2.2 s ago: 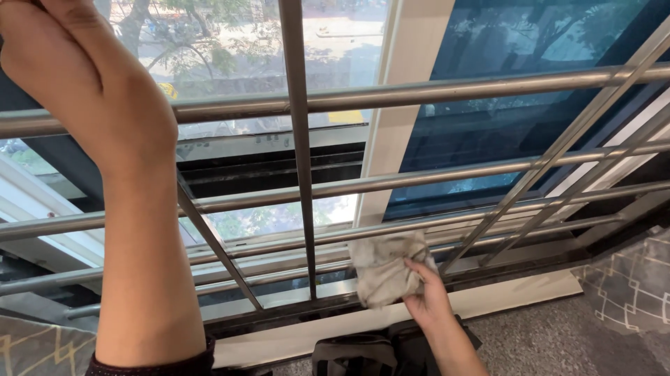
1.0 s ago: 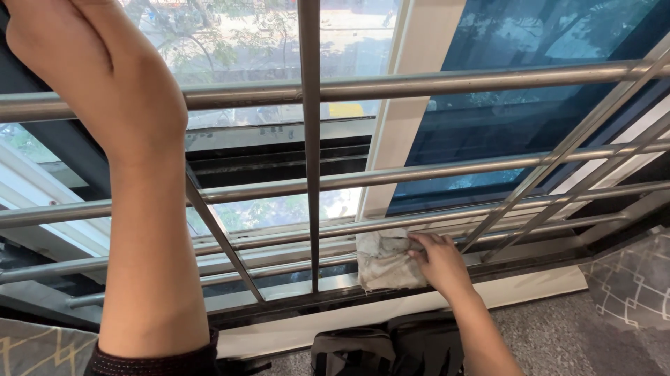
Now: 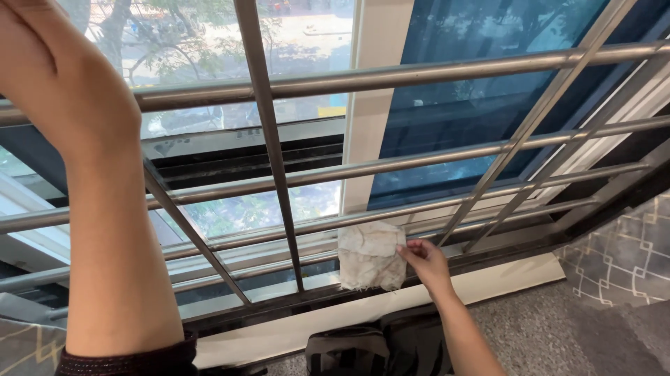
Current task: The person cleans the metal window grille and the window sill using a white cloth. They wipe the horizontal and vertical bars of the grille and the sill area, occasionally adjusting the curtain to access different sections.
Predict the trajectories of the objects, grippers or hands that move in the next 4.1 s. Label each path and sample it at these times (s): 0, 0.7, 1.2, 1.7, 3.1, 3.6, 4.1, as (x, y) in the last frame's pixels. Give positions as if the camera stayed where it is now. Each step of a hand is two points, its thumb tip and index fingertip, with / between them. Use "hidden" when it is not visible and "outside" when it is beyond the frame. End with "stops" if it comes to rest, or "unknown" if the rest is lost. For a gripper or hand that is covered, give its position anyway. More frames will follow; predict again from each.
white cleaning cloth: (372, 256) (372, 254) (366, 256) (365, 256) (453, 306) (447, 337) (465, 324)
left hand: outside/(59, 25) outside (257, 306)/(238, 298) (339, 275)/(332, 271) (455, 257)/(446, 257) (488, 294)/(482, 294) (486, 298)/(481, 296)
right hand: (402, 249)/(405, 246) (397, 246)/(401, 245) (368, 272)/(362, 260) (366, 276)/(364, 253) (527, 274)/(529, 263) (457, 326)/(458, 324) (480, 314)/(492, 311)

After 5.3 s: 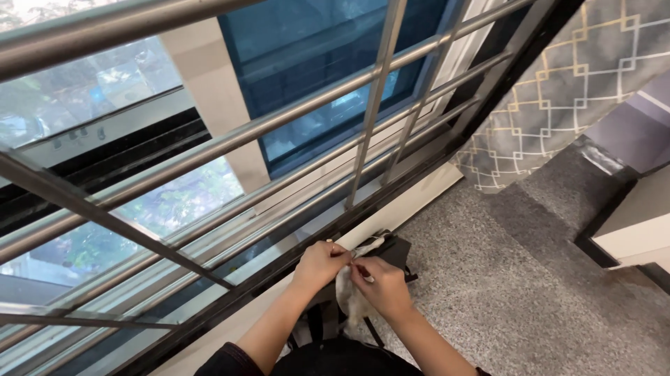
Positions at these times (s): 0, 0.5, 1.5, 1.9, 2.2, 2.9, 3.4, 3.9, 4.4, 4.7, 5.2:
white cleaning cloth: (352, 289) (333, 295) (332, 292) (340, 271) (352, 270) (363, 255) (371, 244) (362, 255) (353, 246) (390, 255) (359, 282)
left hand: (348, 258)/(346, 261) (342, 262)/(341, 266) (333, 263)/(334, 261) (324, 255)/(325, 257) (319, 237)/(328, 241) (300, 250)/(293, 227) (277, 241)/(270, 218) (257, 229)/(253, 206) (256, 238)/(253, 221) (349, 258)/(349, 252) (367, 250)/(353, 249)
right hand: (354, 272)/(355, 262) (348, 279)/(348, 271) (348, 265)/(349, 263) (375, 242)/(373, 243) (372, 231)/(373, 225) (420, 244)/(412, 222) (467, 222)/(459, 206) (486, 221)/(478, 196) (483, 222)/(467, 218) (413, 199)/(398, 201) (399, 328)/(401, 325)

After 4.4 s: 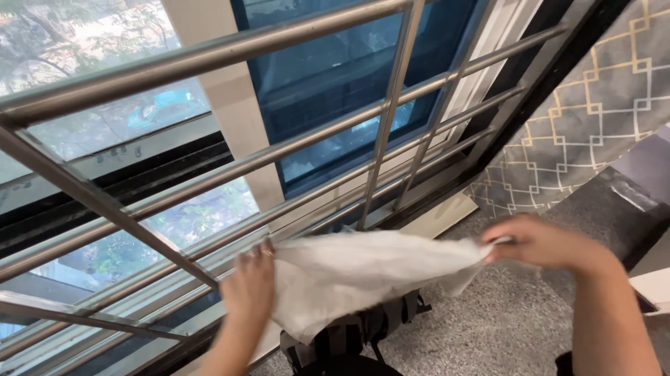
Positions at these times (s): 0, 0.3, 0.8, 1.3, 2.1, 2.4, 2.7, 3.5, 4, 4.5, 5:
white cleaning cloth: (361, 274) (398, 285) (366, 311) (391, 262) (355, 274) (370, 315) (385, 291) (355, 295) (351, 281) (376, 277) (393, 276)
left hand: (267, 261)/(265, 244) (357, 286)/(357, 279) (375, 279)/(361, 276) (377, 256)/(377, 251) (258, 275)/(264, 270) (272, 271)/(273, 274) (283, 279)/(290, 285) (278, 255)/(279, 267) (268, 261)/(250, 261) (284, 287)/(275, 283) (303, 277)/(295, 277)
right hand: (492, 256)/(476, 251) (422, 230)/(407, 231) (405, 358)/(407, 354) (385, 314)/(374, 309) (491, 307)/(448, 308) (464, 319)/(455, 314) (515, 279)/(510, 278) (429, 324)/(429, 288) (455, 273)/(450, 258) (485, 258)/(476, 252) (484, 229)/(480, 231)

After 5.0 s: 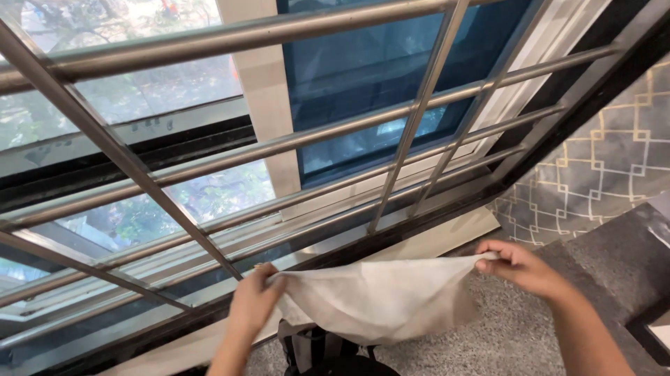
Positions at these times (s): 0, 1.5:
white cleaning cloth: (377, 298) (337, 267)
left hand: (284, 284)/(278, 283) (272, 302)/(274, 280)
right hand: (482, 264)/(478, 265) (389, 231)/(381, 217)

